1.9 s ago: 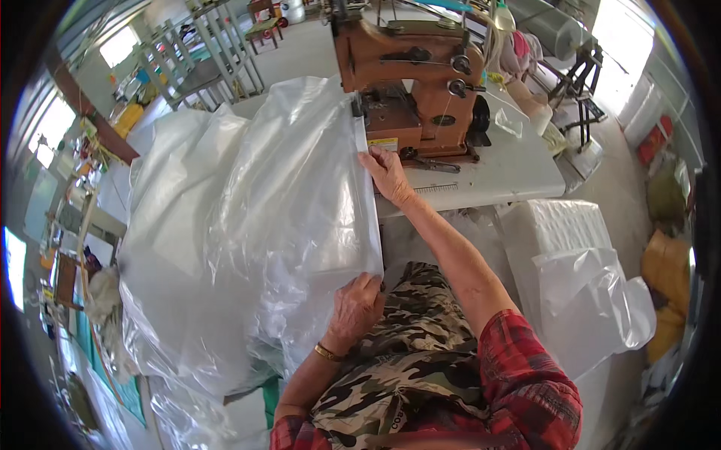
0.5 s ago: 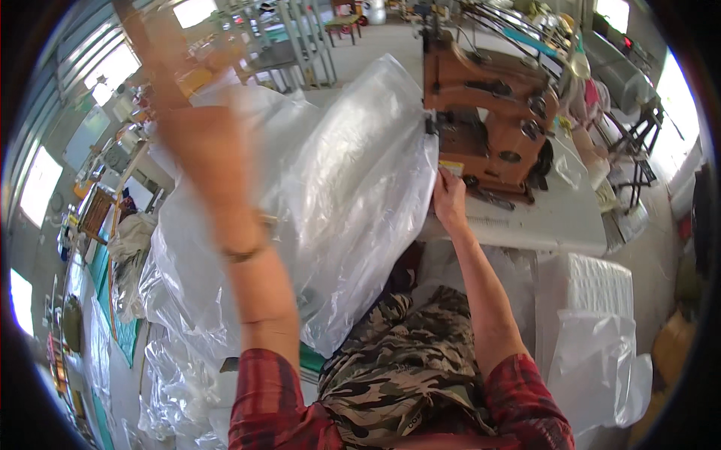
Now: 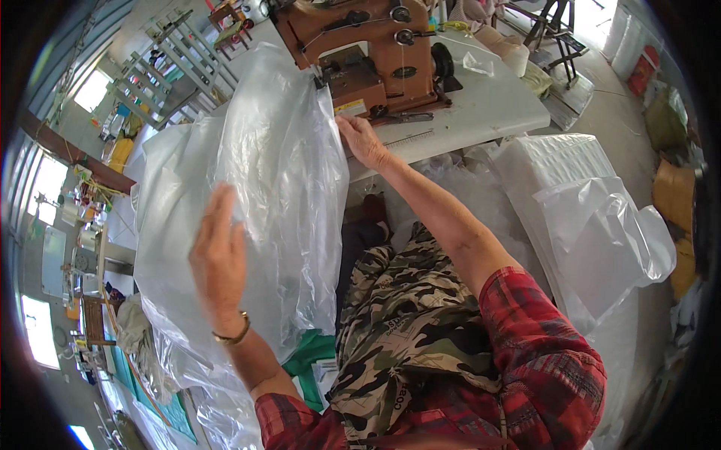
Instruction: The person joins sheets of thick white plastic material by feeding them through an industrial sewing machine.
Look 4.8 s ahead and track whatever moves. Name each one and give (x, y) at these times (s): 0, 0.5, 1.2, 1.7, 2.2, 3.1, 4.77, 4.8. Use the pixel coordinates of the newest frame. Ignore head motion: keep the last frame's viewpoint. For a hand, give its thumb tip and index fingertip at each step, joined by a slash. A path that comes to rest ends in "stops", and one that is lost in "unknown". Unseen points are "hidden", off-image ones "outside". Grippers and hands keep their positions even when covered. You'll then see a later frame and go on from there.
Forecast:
white plastic sheet with clear liner: (282, 191) (278, 203) (302, 201) (305, 201) (289, 210) (292, 210) (292, 240) (293, 241)
left hand: (226, 221)/(215, 187) (74, 191)/(56, 159) (262, 194)/(254, 184) (271, 200)/(259, 188) (286, 285)/(287, 289) (306, 287)/(304, 288) (363, 279)/(363, 276) (362, 280)/(362, 276)
right hand: (336, 117)/(327, 126) (320, 139)/(312, 151) (370, 329)/(360, 334) (402, 224)/(404, 216) (341, 263)/(337, 250) (335, 283)/(338, 294) (385, 324)/(393, 316) (385, 324)/(394, 315)

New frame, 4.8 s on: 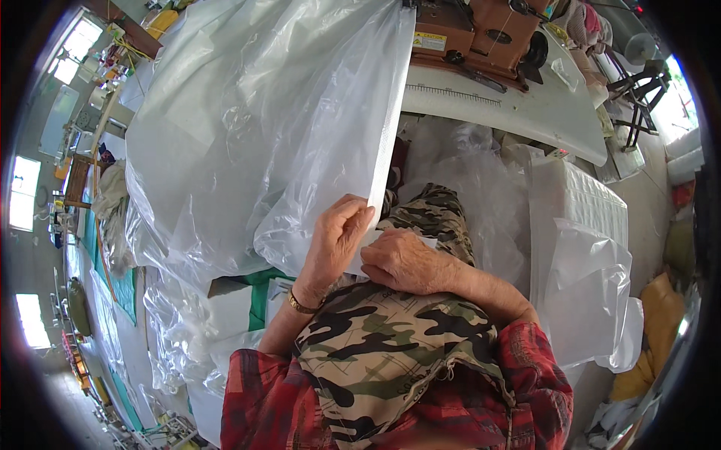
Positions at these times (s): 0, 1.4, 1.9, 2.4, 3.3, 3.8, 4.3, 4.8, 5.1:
white plastic sheet with clear liner: (310, 141) (330, 90) (326, 69) (322, 74) (300, 73) (311, 91) (317, 84) (306, 73) (315, 76)
left hand: (367, 213)/(368, 209) (387, 187)/(398, 176) (386, 93)/(390, 90) (414, 104)/(416, 76) (204, 148)/(201, 134) (409, 180)/(419, 149) (305, 127)/(306, 130) (281, 108)/(281, 113) (292, 125)/(284, 132)
right hand: (369, 271)/(382, 265) (397, 48)/(400, 61) (395, 52)/(399, 68) (402, 46)/(399, 60) (355, 152)/(351, 152) (367, 160)/(369, 168) (408, 150)/(422, 136) (392, 56)/(380, 58) (368, 112)/(357, 119)

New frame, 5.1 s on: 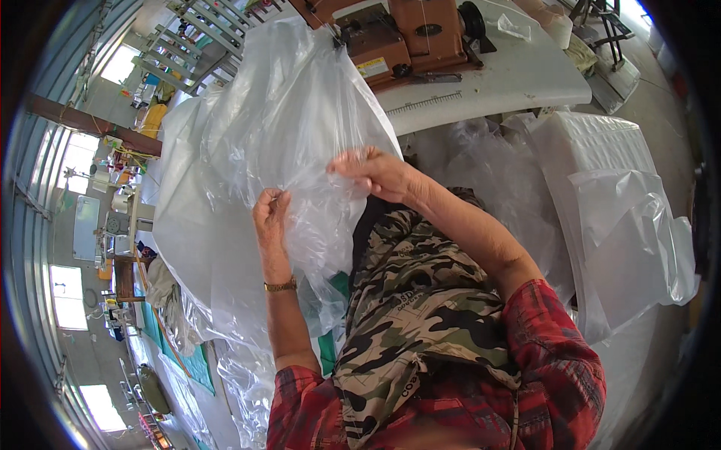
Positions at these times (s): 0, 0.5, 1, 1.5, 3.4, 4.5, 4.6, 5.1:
white plastic sheet with clear liner: (287, 146) (313, 158) (321, 173) (318, 173) (318, 176) (313, 168) stops
left hand: (288, 192)/(285, 199) (310, 192)/(301, 182) (407, 211)/(397, 212) (387, 213)/(380, 212) (381, 224)/(379, 210) (369, 206)/(370, 203) (373, 210)/(373, 207) (390, 209)/(390, 204)
right hand: (338, 162)/(334, 170) (394, 221)/(401, 228) (400, 240)/(405, 235) (412, 186)/(417, 171) (383, 204)/(384, 202) (376, 145)/(374, 131) (392, 163)/(393, 152) (399, 176)/(399, 164)

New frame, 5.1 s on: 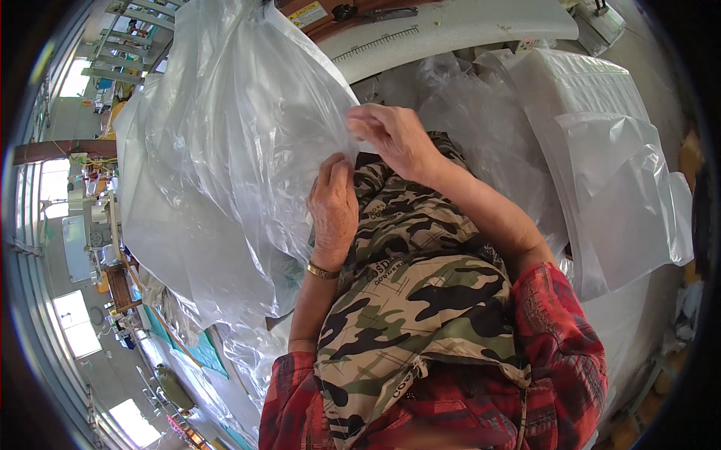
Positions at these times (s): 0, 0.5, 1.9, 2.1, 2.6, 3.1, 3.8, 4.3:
white plastic sheet with clear liner: (254, 141) (256, 141) (256, 161) (256, 160) (267, 152) (267, 150) (263, 164) (260, 169)
left hand: (348, 170)/(347, 164) (349, 175)/(346, 171) (373, 209)/(368, 208) (391, 223)/(386, 212) (283, 197)/(293, 182) (413, 205)/(413, 188) (356, 176)/(371, 162) (355, 176)/(350, 162)
right hand: (351, 131)/(352, 117) (358, 174)/(360, 180) (350, 174)/(355, 189) (358, 176)/(364, 188) (369, 167)/(372, 181) (360, 164)/(348, 180) (353, 181)/(358, 181) (365, 192)/(379, 193)

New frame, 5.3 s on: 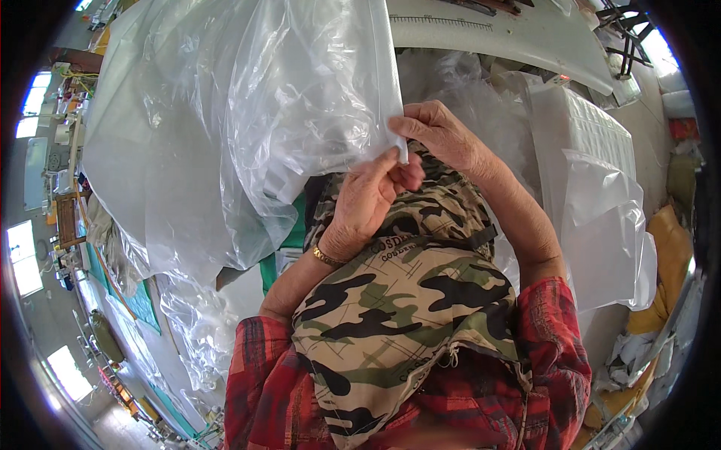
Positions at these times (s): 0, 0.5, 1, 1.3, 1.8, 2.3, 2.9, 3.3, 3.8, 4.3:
white plastic sheet with clear liner: (299, 107) (284, 92) (277, 55) (281, 41) (279, 42) (269, 35) (243, 23) (240, 15) (231, 14) (236, 1)
left hand: (397, 156)/(411, 154) (387, 163)/(393, 147) (382, 155)/(385, 150) (381, 154)/(385, 152) (377, 158)/(384, 151) (370, 116)/(376, 114) outside/(363, 1) outside outside outside
right hand: (386, 118)/(390, 139) (392, 128)/(379, 141) (372, 92)/(371, 102) outside (343, 2)/outside outside outside outside outside outside

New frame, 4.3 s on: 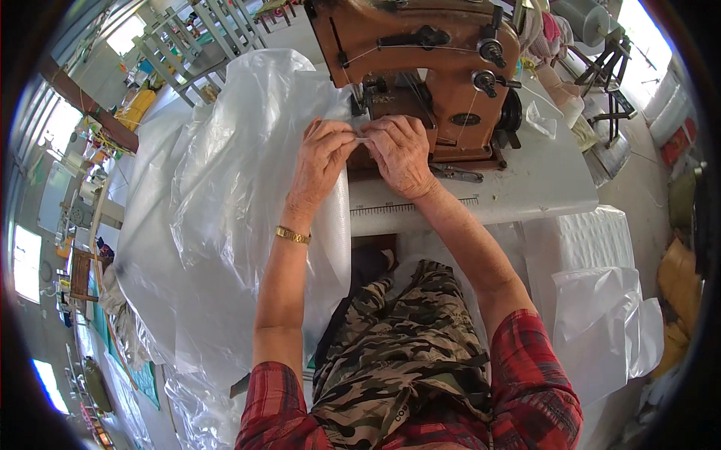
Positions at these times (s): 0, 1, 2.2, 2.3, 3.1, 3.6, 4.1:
left hand: (353, 142)/(351, 137) (359, 135)/(352, 130) (339, 148)/(347, 137) (338, 147)/(347, 137) (336, 131)/(345, 126) (336, 125)/(347, 116) (336, 120)/(347, 110)
right hand: (370, 143)/(370, 135) (384, 144)/(371, 127) (377, 150)/(369, 129) (376, 150)/(369, 130) (359, 150)/(368, 118) stops

